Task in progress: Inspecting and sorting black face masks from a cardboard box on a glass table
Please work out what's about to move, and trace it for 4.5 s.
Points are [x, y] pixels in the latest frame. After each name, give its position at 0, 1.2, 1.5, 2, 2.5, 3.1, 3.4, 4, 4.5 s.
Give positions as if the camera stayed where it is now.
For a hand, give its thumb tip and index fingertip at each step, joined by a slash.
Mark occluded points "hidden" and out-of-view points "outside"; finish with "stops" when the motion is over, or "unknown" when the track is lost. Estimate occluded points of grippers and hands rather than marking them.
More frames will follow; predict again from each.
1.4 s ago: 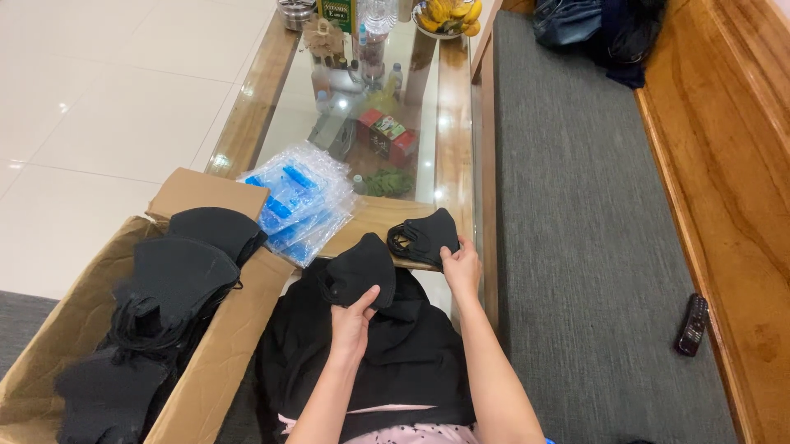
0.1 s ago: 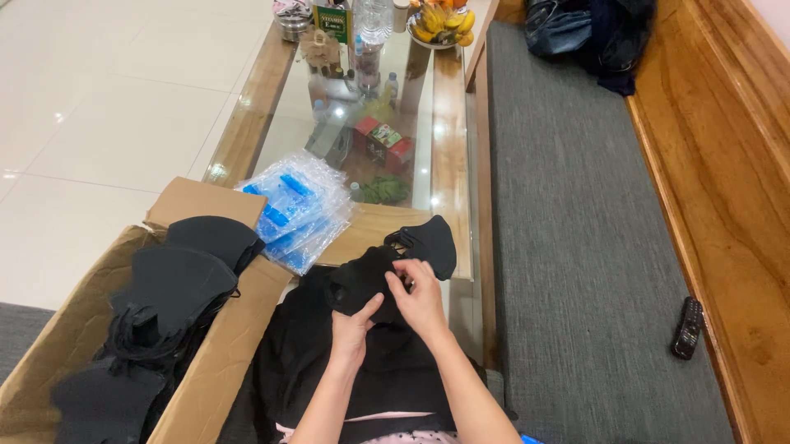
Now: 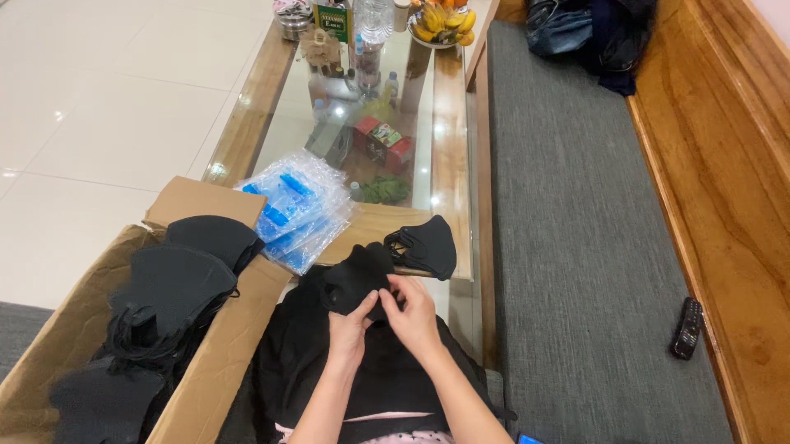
black face mask: [357, 280] [429, 241] [428, 241] [424, 243] [424, 243] [424, 243] [424, 243] hidden hidden
black face mask: hidden [358, 278] [359, 278] [362, 280] [366, 284] [355, 281] [391, 249] [425, 243] [423, 242]
right hand: [384, 291]/[386, 279] [445, 257]/[452, 241] [444, 256]/[449, 242] [441, 254]/[442, 243] [385, 264]/[386, 248] [383, 288]/[382, 283] [414, 263]/[416, 258] [444, 258]/[456, 247] [442, 259]/[447, 245]

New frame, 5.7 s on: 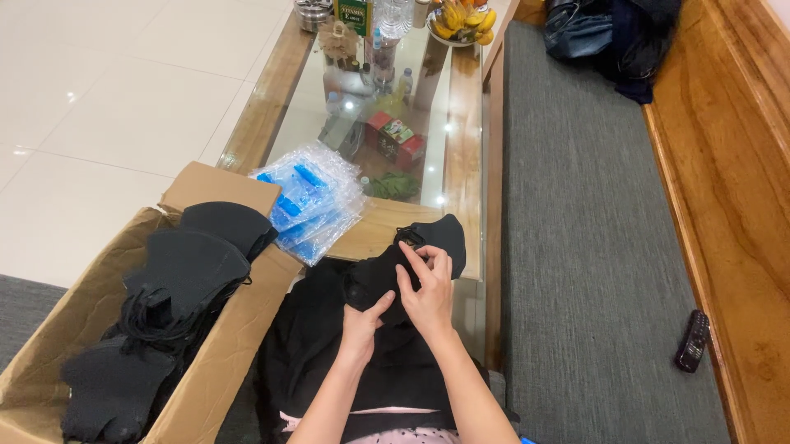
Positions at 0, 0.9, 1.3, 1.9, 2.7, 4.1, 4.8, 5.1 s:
black face mask: [380, 280] [395, 247] [437, 236] [434, 240] [444, 245] hidden hidden hidden
black face mask: hidden [367, 281] [367, 276] [369, 276] [384, 279] [440, 239] [440, 244] [440, 246]
left hand: [397, 288]/[384, 276] [379, 282]/[365, 270] [378, 284]/[363, 272] [380, 284]/[367, 273] [397, 287]/[382, 274] [379, 286]/[365, 274] [385, 290]/[371, 277] [388, 289]/[375, 276]
right hand: [400, 266]/[401, 245] [420, 264]/[423, 258] [455, 255]/[454, 250] [427, 250]/[433, 231] [419, 252]/[421, 230] [456, 257]/[458, 250] [457, 262]/[470, 247] [457, 262]/[466, 247]

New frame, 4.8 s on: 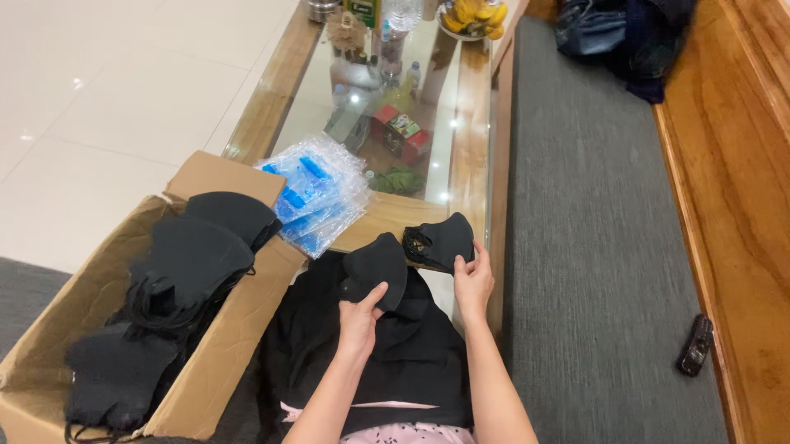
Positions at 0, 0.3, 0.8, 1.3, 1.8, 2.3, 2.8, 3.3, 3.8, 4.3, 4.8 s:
stack of black face masks: [375, 271] [378, 271] [385, 274] [392, 284] [385, 284] [378, 272] [364, 269] [373, 271] [385, 272] [389, 283] [385, 279]
black face mask: [377, 271] [378, 272] [386, 275] [393, 285] [387, 285] [377, 279] [445, 239] stops
black face mask: hidden hidden hidden hidden hidden hidden [366, 269] [374, 271] [386, 272] [390, 283] [386, 279]
left hand: [387, 285]/[374, 272] [391, 284]/[378, 271] [398, 286]/[385, 273] [404, 298]/[393, 281] [400, 296]/[388, 280] [390, 291]/[378, 278] [379, 283]/[358, 273] [387, 286]/[368, 271] [397, 288]/[381, 270] [407, 295]/[394, 282] [402, 290]/[386, 278]
right hand: [460, 259]/[474, 244] [460, 259]/[469, 244] [408, 281]/[421, 257] [425, 273]/[436, 247] [414, 276]/[417, 269] [407, 279]/[408, 274] [455, 256]/[467, 245] [459, 259]/[477, 240] [452, 257]/[460, 241] [420, 262]/[421, 244] [409, 276]/[414, 262]

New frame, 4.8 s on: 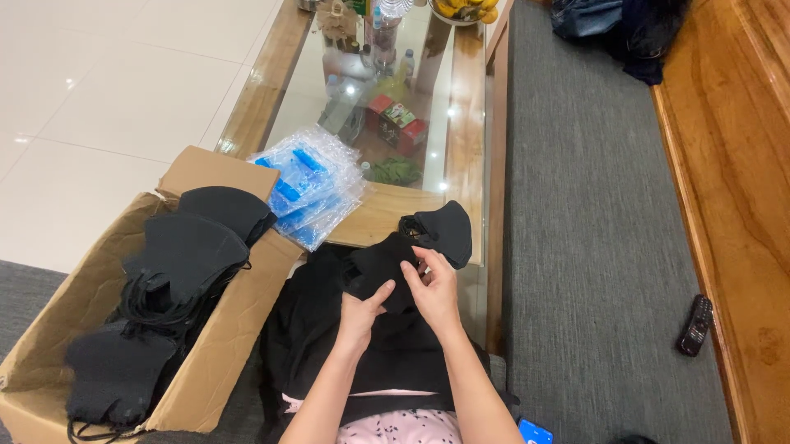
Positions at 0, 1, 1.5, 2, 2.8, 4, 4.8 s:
black face mask: [383, 269] [448, 225] [448, 230] [448, 230] [448, 230] hidden hidden
black face mask: hidden [383, 265] [397, 270] [392, 275] [375, 265] [443, 229] [444, 230]
right hand: [406, 265]/[410, 250] [441, 247]/[447, 228] [415, 271]/[428, 237] [420, 260]/[424, 235] [402, 279]/[401, 270] [458, 246]/[471, 231] [432, 258]/[431, 245]

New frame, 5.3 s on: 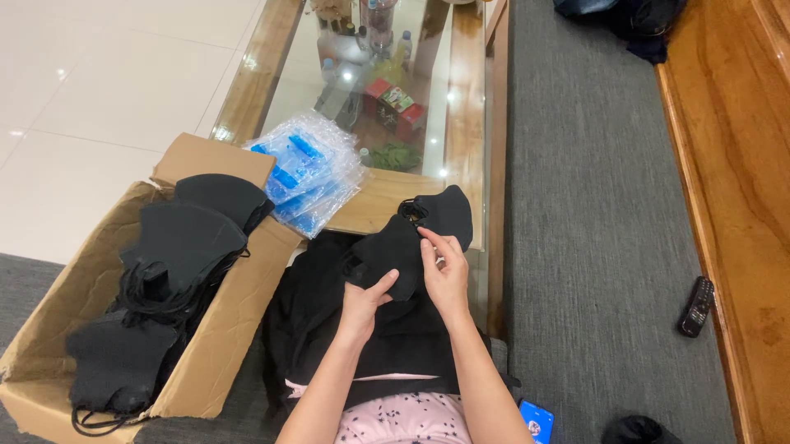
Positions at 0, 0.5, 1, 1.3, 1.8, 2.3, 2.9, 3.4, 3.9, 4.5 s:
stack of black face masks: [385, 258] [382, 256] [380, 262] [378, 259] [376, 254] [370, 253] [375, 253] [379, 255] [383, 256] [389, 261]
black face mask: [386, 258] [383, 257] [379, 263] [376, 260] [372, 259] [440, 206] [444, 213] stops
black face mask: hidden hidden hidden hidden hidden [371, 253] [376, 253] [380, 255] [385, 256] [391, 261]
left hand: [402, 269]/[384, 252] [399, 267]/[379, 252] [404, 271]/[389, 261] [402, 270]/[388, 261] [397, 266]/[385, 254] [386, 264]/[367, 252] [390, 266]/[373, 253] [392, 268]/[378, 255] [400, 268]/[383, 251] [397, 272]/[388, 258]
right hand: [426, 242]/[421, 229] [411, 254]/[416, 232] [414, 249]/[417, 228] [409, 254]/[416, 243] [407, 263]/[405, 256] [457, 223]/[457, 223] [457, 229]/[471, 218] [458, 229]/[472, 218] [407, 256]/[416, 234] [419, 254]/[427, 229]

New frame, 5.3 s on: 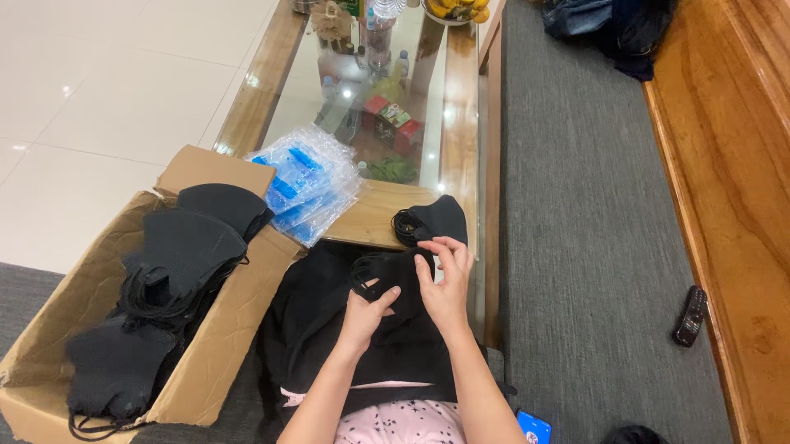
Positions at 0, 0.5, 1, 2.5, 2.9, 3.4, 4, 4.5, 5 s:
stack of black face masks: [389, 276] [382, 267] [370, 256] [365, 259] [366, 259] [374, 261] [384, 268] [383, 273] [368, 255]
black face mask: [390, 276] [382, 267] [367, 260] [438, 223] stops
black face mask: hidden hidden hidden [366, 259] [367, 259] [375, 261] [386, 268] [384, 273] [365, 259]
left hand: [401, 288]/[398, 281] [390, 280]/[385, 272] [382, 274]/[372, 262] [377, 276]/[366, 267] [379, 276]/[367, 266] [387, 276]/[375, 265] [399, 282]/[388, 269] [401, 286]/[393, 279] [384, 271]/[374, 267]
right hand: [417, 258]/[418, 246] [401, 270]/[408, 259] [394, 276]/[395, 268] [454, 238]/[465, 227] [454, 240]/[467, 230] [415, 253]/[430, 238] [411, 254]/[423, 232] [412, 254]/[415, 249] [392, 274]/[393, 265]

